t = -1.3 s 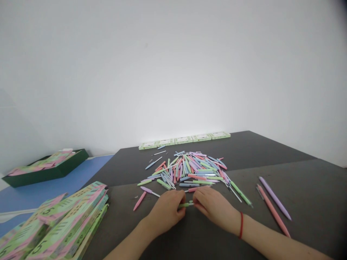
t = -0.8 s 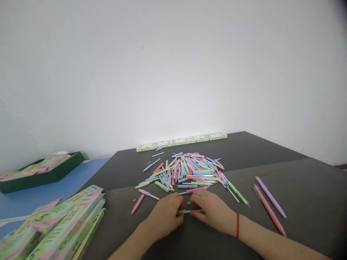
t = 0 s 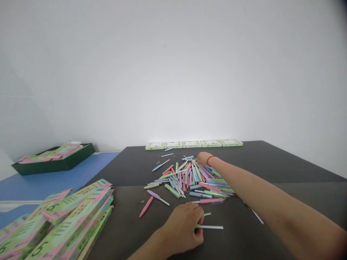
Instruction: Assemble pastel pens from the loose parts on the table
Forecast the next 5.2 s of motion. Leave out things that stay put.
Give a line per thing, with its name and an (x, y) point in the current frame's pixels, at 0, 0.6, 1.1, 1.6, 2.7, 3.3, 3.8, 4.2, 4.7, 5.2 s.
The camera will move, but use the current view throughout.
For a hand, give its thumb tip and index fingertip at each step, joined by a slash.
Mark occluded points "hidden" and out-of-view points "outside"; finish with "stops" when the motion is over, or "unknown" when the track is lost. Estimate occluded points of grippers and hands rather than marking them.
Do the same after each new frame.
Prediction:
green pen barrel: hidden hidden (174, 159) (201, 206) (212, 205) (202, 201) (199, 211) (203, 210) (194, 200) (194, 207)
small green pen plunger: (207, 214) (207, 214) (207, 214) (207, 214) (207, 214) (213, 211) (215, 210) (219, 206) stops
left hand: (197, 232)/(200, 227) (199, 234)/(201, 227) (200, 234)/(201, 227) (196, 199)/(196, 190) (204, 208)/(208, 208) (196, 202)/(193, 197) (198, 208)/(192, 202) (195, 203)/(192, 200) (191, 202)/(193, 201) (192, 207)/(196, 207)
right hand: (195, 162)/(196, 159) (173, 167)/(175, 164) (172, 162)/(174, 159) (202, 201)/(205, 204) (212, 213)/(210, 214) (217, 212)/(214, 214) (215, 211)/(212, 211) (217, 212)/(215, 211) stops

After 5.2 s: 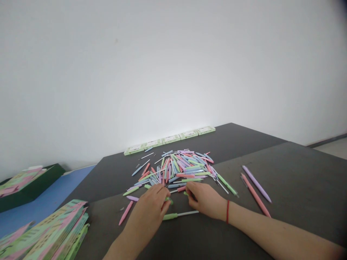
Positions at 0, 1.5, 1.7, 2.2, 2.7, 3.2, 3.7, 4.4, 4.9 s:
green pen barrel: (169, 200) (174, 190) (174, 194) (181, 203) (174, 190) (162, 190) (174, 188) (178, 203) (179, 204)
small green pen plunger: (185, 194) (188, 184) (187, 185) (188, 185) (188, 185) (189, 185) (189, 189) hidden hidden
left hand: (167, 201)/(171, 200) (171, 194)/(171, 196) (173, 198)/(174, 199) (182, 206)/(185, 202) (166, 187)/(163, 189) (163, 189)/(165, 186) (165, 193)/(167, 190) (176, 208)/(177, 208) (176, 206)/(178, 210)
right hand: (193, 198)/(191, 198) (185, 187)/(182, 189) (183, 188)/(181, 190) (180, 198)/(179, 201) (182, 187)/(180, 190) (187, 188)/(181, 192) (187, 183)/(185, 193) (178, 202)/(186, 210) (177, 205)/(185, 212)

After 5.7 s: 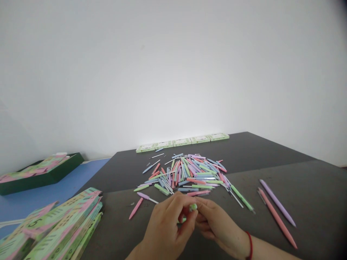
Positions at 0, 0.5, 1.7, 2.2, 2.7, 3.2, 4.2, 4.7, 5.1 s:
green pen barrel: (193, 207) (198, 195) (200, 184) (197, 199) (196, 199) (201, 197) (202, 199) (199, 198) (197, 204)
left hand: (192, 211)/(196, 206) (179, 192)/(182, 190) (185, 205)/(191, 197) (182, 205)/(184, 206) (177, 205)/(184, 204) (181, 200)/(182, 200) (188, 190)/(190, 197) (193, 214)/(195, 215) (194, 217)/(197, 217)
right hand: (191, 198)/(190, 210) (196, 195)/(196, 197) (199, 182)/(202, 187) (193, 190)/(197, 196) (194, 193)/(196, 199) (197, 187)/(200, 195) (198, 189)/(201, 198) (198, 190)/(198, 196) (194, 196)/(197, 204)

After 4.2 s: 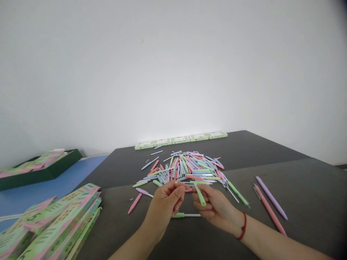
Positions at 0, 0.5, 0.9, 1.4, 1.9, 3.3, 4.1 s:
green pen barrel: (200, 194) (197, 194) (194, 200) (190, 200) (189, 207) (186, 198) (182, 202)
left hand: (186, 186)/(187, 192) (190, 209)/(192, 209) (191, 211)/(194, 211) (191, 202)/(197, 199) (192, 198)/(195, 202) (192, 201)/(198, 195) (184, 206)/(192, 197)
right hand: (195, 185)/(198, 193) (196, 186)/(195, 192) (192, 192)/(194, 200) (189, 196)/(192, 205) (200, 180)/(192, 188) (194, 201)/(186, 189) (198, 195)/(190, 191)

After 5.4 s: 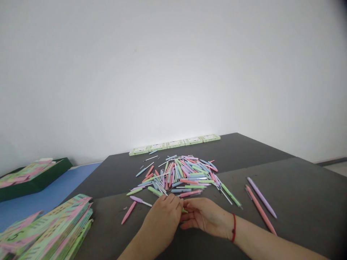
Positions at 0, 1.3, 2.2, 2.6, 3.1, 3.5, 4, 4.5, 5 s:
green pen tip section with white refill: (181, 222) (181, 222) (181, 222) (181, 222) (180, 224) (178, 202) (188, 208) (191, 199) (193, 185)
green pen barrel: (184, 210) (180, 203) (184, 198) (177, 194) (165, 191) (146, 189) (167, 207) (173, 209) (180, 200)
left hand: (177, 214)/(182, 210) (174, 205)/(182, 203) (186, 203)/(191, 207) (180, 197)/(184, 199) (168, 187)/(170, 183) (150, 179)/(152, 180) (175, 192)/(172, 200) (177, 196)/(180, 200) (182, 201)/(183, 210)
right hand: (184, 208)/(179, 209) (184, 207)/(181, 201) (185, 197)/(185, 198) (186, 201)/(185, 196) (190, 220)/(189, 222) (189, 207)/(192, 210) (186, 207)/(192, 211) (187, 189)/(186, 195) (191, 182)/(187, 183)

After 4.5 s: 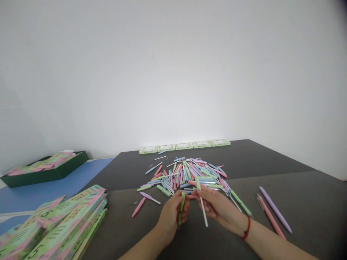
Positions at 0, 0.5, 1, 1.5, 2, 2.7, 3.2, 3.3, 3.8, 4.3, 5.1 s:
green pen tip section with white refill: (201, 200) (204, 187) (200, 191) (197, 197) (201, 193) (197, 200) (190, 191) (177, 185) (171, 183) (181, 193) (190, 196)
green pen barrel: (182, 208) (189, 201) (188, 202) (188, 201) (186, 201) (185, 217) (184, 232) (182, 226) (189, 201) (198, 204) (207, 200)
left hand: (186, 196)/(188, 201) (191, 202)/(191, 210) (189, 203)/(192, 208) (191, 203)/(197, 202) (190, 202)/(192, 209) (195, 205)/(200, 211) (189, 193)/(192, 203) (180, 187)/(184, 196) (175, 187)/(180, 188) (187, 197)/(192, 194) (178, 192)/(180, 193)
right hand: (196, 190)/(195, 196) (201, 183)/(197, 184) (198, 191)/(194, 191) (194, 200)/(188, 200) (197, 195)/(197, 197) (199, 191)/(187, 194) (191, 200)/(182, 196) (185, 212)/(180, 199) (192, 209)/(183, 195) (194, 205)/(187, 202) (208, 203)/(204, 198)

